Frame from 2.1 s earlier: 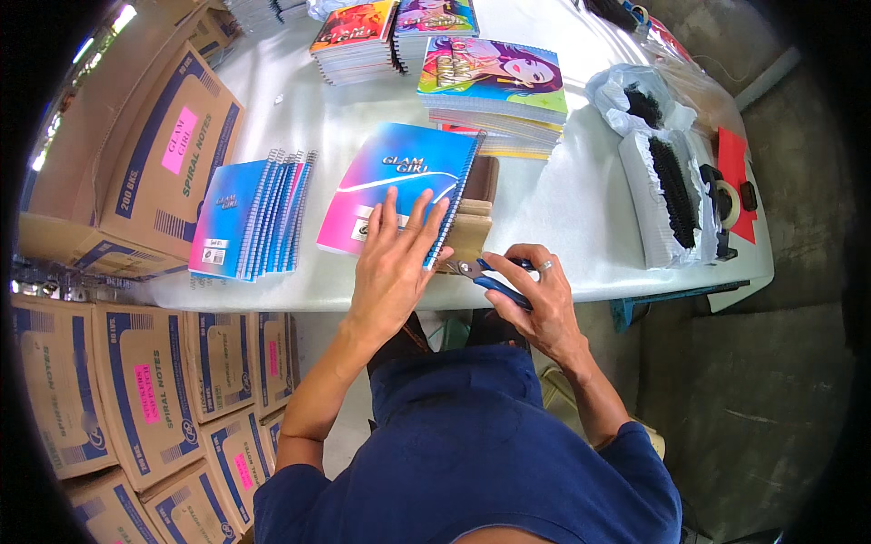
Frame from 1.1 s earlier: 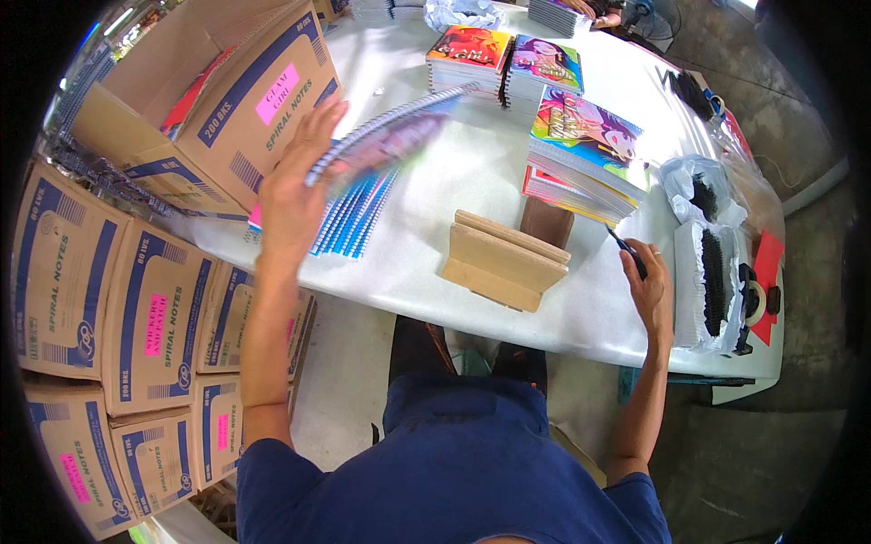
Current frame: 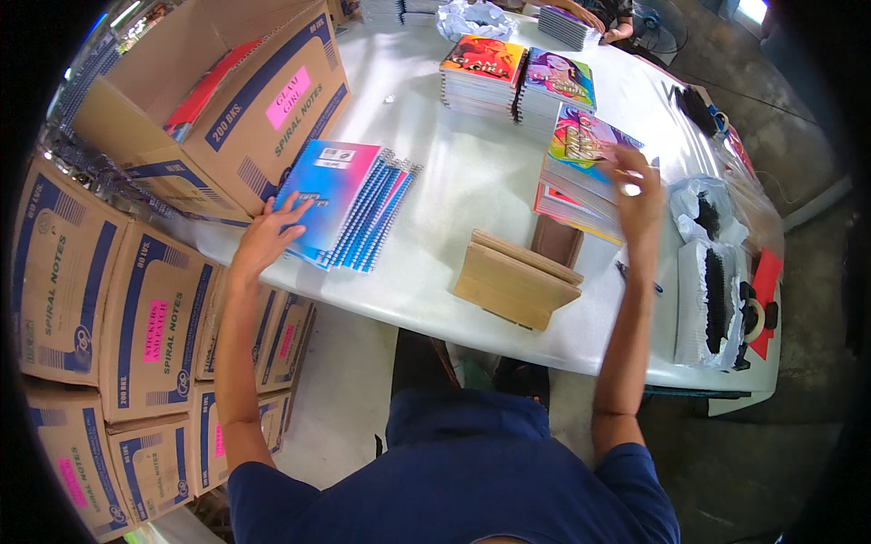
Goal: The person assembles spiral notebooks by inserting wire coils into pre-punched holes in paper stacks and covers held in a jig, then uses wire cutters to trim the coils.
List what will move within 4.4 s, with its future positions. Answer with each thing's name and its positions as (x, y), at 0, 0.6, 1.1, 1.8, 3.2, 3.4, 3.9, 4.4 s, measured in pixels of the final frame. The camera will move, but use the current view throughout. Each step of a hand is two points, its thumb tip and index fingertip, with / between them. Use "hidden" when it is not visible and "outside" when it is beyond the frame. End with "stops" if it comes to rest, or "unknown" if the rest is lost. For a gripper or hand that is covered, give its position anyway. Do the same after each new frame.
colorful Glam Girl notebook: (596, 147) (603, 160) (572, 207) (565, 248) (539, 258) stops
white lined paper sheet: hidden hidden hidden (626, 173) hidden (646, 288) hidden hidden
left hand: (300, 231)/(311, 204) (302, 205)/(319, 170) (522, 168)/(520, 133) (514, 226)/(536, 180) (463, 251)/(441, 189) (452, 237)/(435, 182) (415, 217)/(384, 178) (469, 212)/(438, 146)
right hand: (602, 168)/(610, 146) (648, 183)/(661, 194) (630, 261)/(638, 256) (590, 290)/(599, 277) (656, 173)/(676, 169) (697, 251)/(667, 229) (701, 258)/(707, 258) (694, 264)/(704, 264)

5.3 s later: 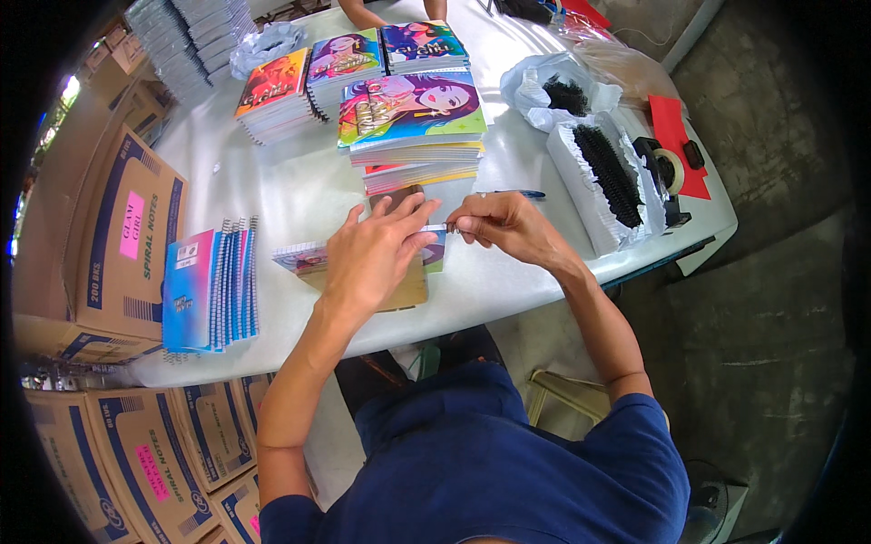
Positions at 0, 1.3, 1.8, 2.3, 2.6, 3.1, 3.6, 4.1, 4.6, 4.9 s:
brown rectangular pad: (396, 200) (431, 209) (446, 213) (423, 215) (423, 210) (416, 199) (384, 209) (358, 221) (339, 225) (327, 219)
black wire spiral coil: (470, 228) (462, 225) (457, 228) (436, 231) (425, 239) (393, 235) (402, 230) (376, 240) (363, 239) (356, 235)
left hand: (429, 240)/(433, 202) (417, 253)/(395, 167) (404, 255)/(400, 172) (408, 264)/(396, 178) (391, 257)/(371, 172) (377, 256)/(345, 172) (350, 260)/(322, 188) (329, 253)/(262, 206) (310, 255)/(256, 220) (305, 254)/(251, 224)
right hand: (458, 233)/(450, 227) (456, 210)/(427, 209) (450, 203)/(432, 201) (438, 222)/(417, 216) (444, 202)/(406, 213) (450, 160)/(401, 190) (389, 205)/(365, 208) (345, 212)/(345, 218) (335, 223)/(334, 219) (318, 221)/(319, 217)

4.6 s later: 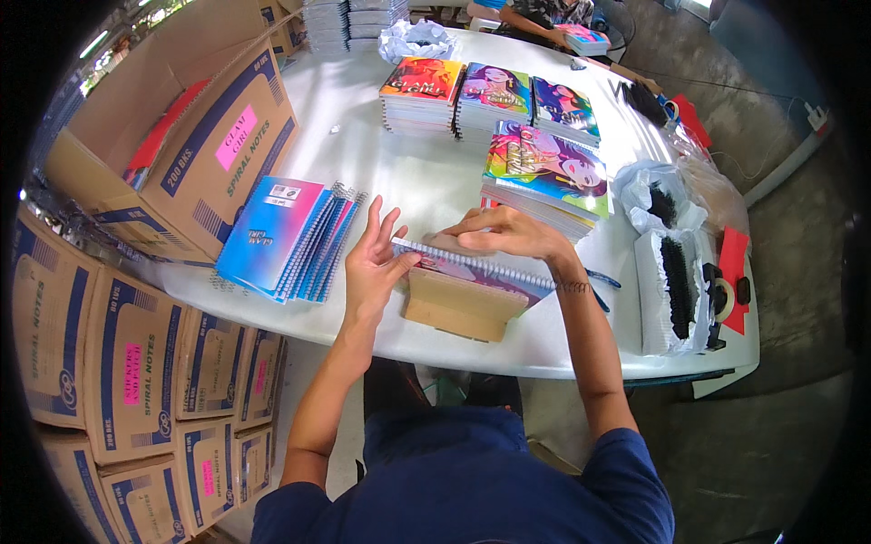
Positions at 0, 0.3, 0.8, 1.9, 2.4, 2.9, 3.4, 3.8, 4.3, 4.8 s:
colorful Glam Girl notebook: (471, 272) (471, 270) (446, 236) (432, 250) (284, 189) (274, 231) stops
colorful Glam Girl notebook: (547, 166) (547, 166) (547, 166) (547, 166) (547, 166) (549, 166) (533, 245) (474, 278) (479, 273) (479, 273)
blue-handled wire cutters: (599, 283) (599, 283) (599, 283) (503, 336) (595, 280) (621, 297) stops
brown rectangular pad: (460, 243) (450, 233) hidden (507, 256) stops
black wire spiral coil: (487, 267) (482, 261) (469, 210) (483, 263) (304, 200) (307, 241) stops
left hand: (419, 256)/(378, 200) (416, 253)/(371, 201) (388, 166)/(399, 148) (447, 307)/(471, 262) (278, 251)/(277, 196) (346, 249)/(352, 198) (457, 216)/(472, 198) (429, 283)/(413, 231) (388, 258)/(343, 202) (369, 240)/(336, 193)
right hand: (464, 241)/(452, 235) (448, 232)/(439, 226) (507, 282)/(509, 251) (486, 344)/(489, 322) (590, 282)/(593, 277) (591, 189)/(604, 203) (558, 291)/(566, 279) (511, 327)/(515, 296) (648, 247)/(658, 250) (650, 256)/(653, 251)

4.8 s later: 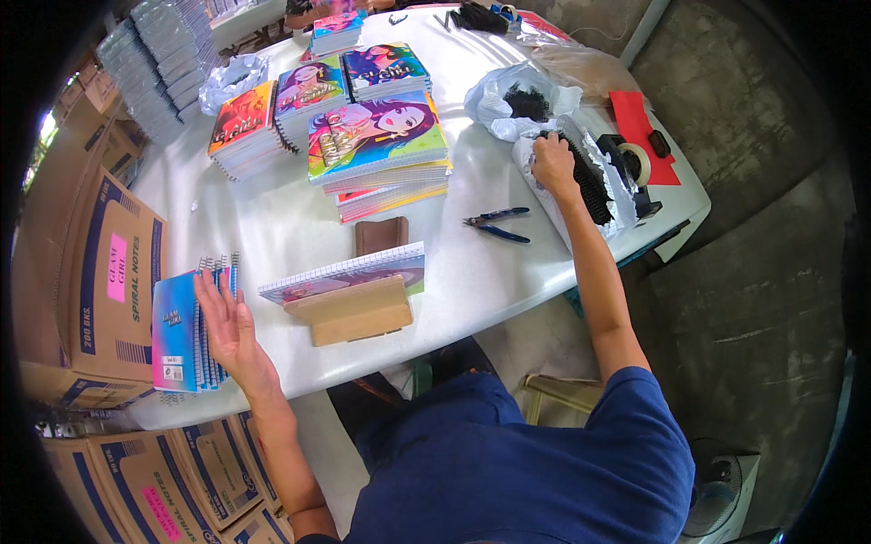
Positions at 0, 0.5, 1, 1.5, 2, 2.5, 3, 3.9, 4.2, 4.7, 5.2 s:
brown rectangular pad: (381, 235) (381, 235) (381, 235) (381, 235) (381, 235) (394, 228) (396, 240) (384, 246) (365, 248) (343, 249) (324, 248)
black wire spiral coil: hidden hidden (452, 232) (454, 244) (456, 267) (454, 261) (443, 242) (422, 255) (417, 253) (390, 250) (355, 256)
left hand: (237, 301)/(196, 276) (256, 296)/(213, 260) (418, 265)/(411, 218) (421, 269)/(416, 225) (435, 286)/(431, 240) (425, 286)/(414, 215) (398, 274)/(367, 192) (367, 280)/(330, 200) (358, 283)/(319, 202) (332, 288)/(289, 212) (308, 287)/(238, 243)
right hand: (538, 156)/(540, 150) (545, 129)/(548, 125) (440, 245)/(431, 231) (440, 258)/(431, 243) (444, 267)/(442, 261) (400, 245)/(386, 231) (416, 238)/(396, 235) (409, 220)/(378, 229) (385, 243)/(365, 245) (353, 247)/(342, 250) (332, 244)/(320, 251)

